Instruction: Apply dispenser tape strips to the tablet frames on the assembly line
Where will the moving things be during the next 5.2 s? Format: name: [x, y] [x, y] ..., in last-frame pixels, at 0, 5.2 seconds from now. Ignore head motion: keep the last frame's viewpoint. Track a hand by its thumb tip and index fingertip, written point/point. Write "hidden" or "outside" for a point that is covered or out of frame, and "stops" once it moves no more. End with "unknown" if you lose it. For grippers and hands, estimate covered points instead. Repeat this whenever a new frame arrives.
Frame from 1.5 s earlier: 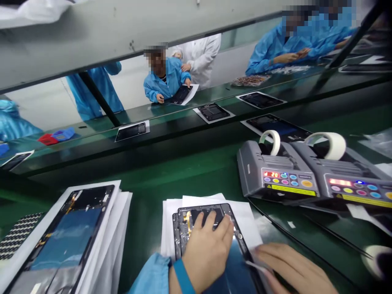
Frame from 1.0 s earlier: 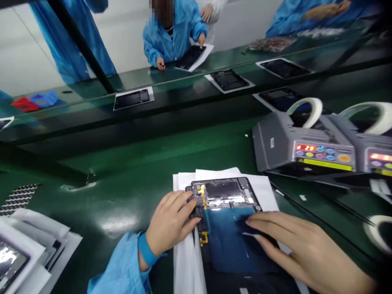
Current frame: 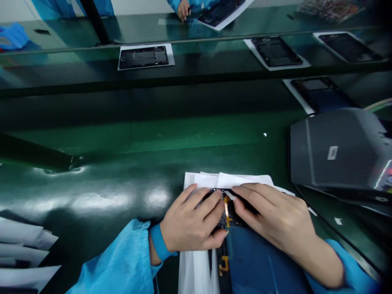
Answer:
right hand: [238, 194]/[234, 190] outside

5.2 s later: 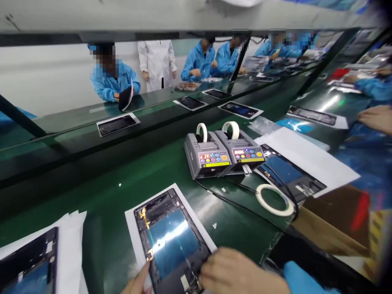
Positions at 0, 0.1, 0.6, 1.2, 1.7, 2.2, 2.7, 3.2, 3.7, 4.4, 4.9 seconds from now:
small white tape strip: [248, 169] [248, 169] [249, 170] [196, 213] [174, 206] [177, 206] [176, 208] [173, 199] [172, 203] [136, 216] [136, 218]
right hand: [215, 275]/[206, 260] [224, 227]/[218, 220] [255, 178]/[253, 171] [213, 214]/[207, 212] [186, 212]/[180, 207] [185, 214]/[178, 205] [186, 214]/[180, 208] [184, 203]/[180, 200] [183, 206]/[180, 202] [149, 215]/[148, 212] [148, 217]/[148, 214]

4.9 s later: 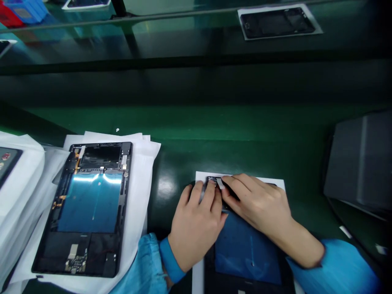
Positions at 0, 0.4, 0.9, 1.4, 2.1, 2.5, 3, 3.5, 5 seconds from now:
small white tape strip: [220, 184] [222, 185] [219, 185] [224, 183] [230, 179] stops
small white tape strip: hidden hidden hidden hidden hidden hidden outside outside [278, 198]
left hand: [226, 211]/[220, 190] [225, 211]/[220, 190] [225, 211]/[219, 190] [213, 207]/[215, 187] [227, 204]/[223, 180] [229, 206]/[224, 182] [231, 207]/[225, 183] [230, 209]/[229, 187] [271, 204]/[267, 209]
right hand: [225, 185]/[224, 179] [226, 185]/[224, 182] [225, 185]/[222, 181] [221, 184]/[215, 188] outside outside outside outside [285, 205]/[283, 200]

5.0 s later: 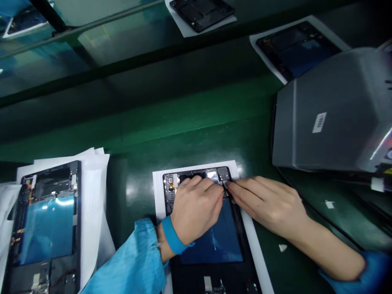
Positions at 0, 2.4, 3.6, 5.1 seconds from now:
open tablet frame on white sheet: [300, 53] [223, 83] [205, 265] [216, 250]
left hand: [220, 192]/[220, 197] [181, 233]/[178, 226] [170, 256]/[161, 268] [240, 210]/[233, 212]
right hand: [233, 190]/[229, 186] [193, 97]/[200, 86] outside [292, 221]/[275, 206]

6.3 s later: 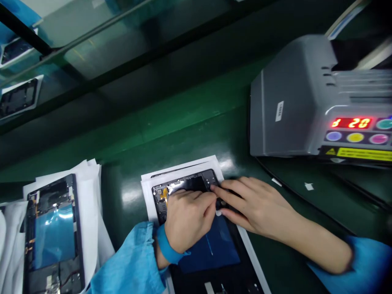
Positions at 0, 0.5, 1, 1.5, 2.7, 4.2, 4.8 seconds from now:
small white tape strip: [219, 212] [216, 217] [216, 218] [213, 220] [214, 188] stops
left hand: [212, 197]/[213, 207] [207, 196]/[209, 200] [209, 198]/[207, 201] [208, 201]/[208, 202] [207, 193]/[207, 199] [202, 190]/[204, 194] [215, 213]/[214, 188]
right hand: [222, 207]/[212, 187] [222, 211]/[215, 194] [221, 212]/[215, 200] [219, 215]/[213, 206] [220, 187]/[219, 185] outside [358, 239]/[378, 260]

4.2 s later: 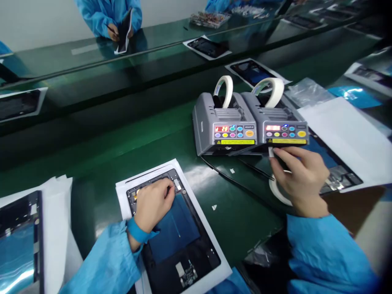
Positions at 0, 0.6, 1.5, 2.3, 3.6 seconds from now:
small white tape strip: [271, 152] [244, 198] [202, 214] [128, 198] [127, 200]
left hand: [170, 187]/[172, 190] [181, 204]/[179, 185] [176, 190]/[174, 191] [148, 219]/[143, 202] [147, 219]/[142, 205]
right hand: [272, 156]/[274, 150] [250, 193]/[253, 197] [222, 197]/[220, 199] [142, 195]/[138, 192] [146, 202]/[142, 199]

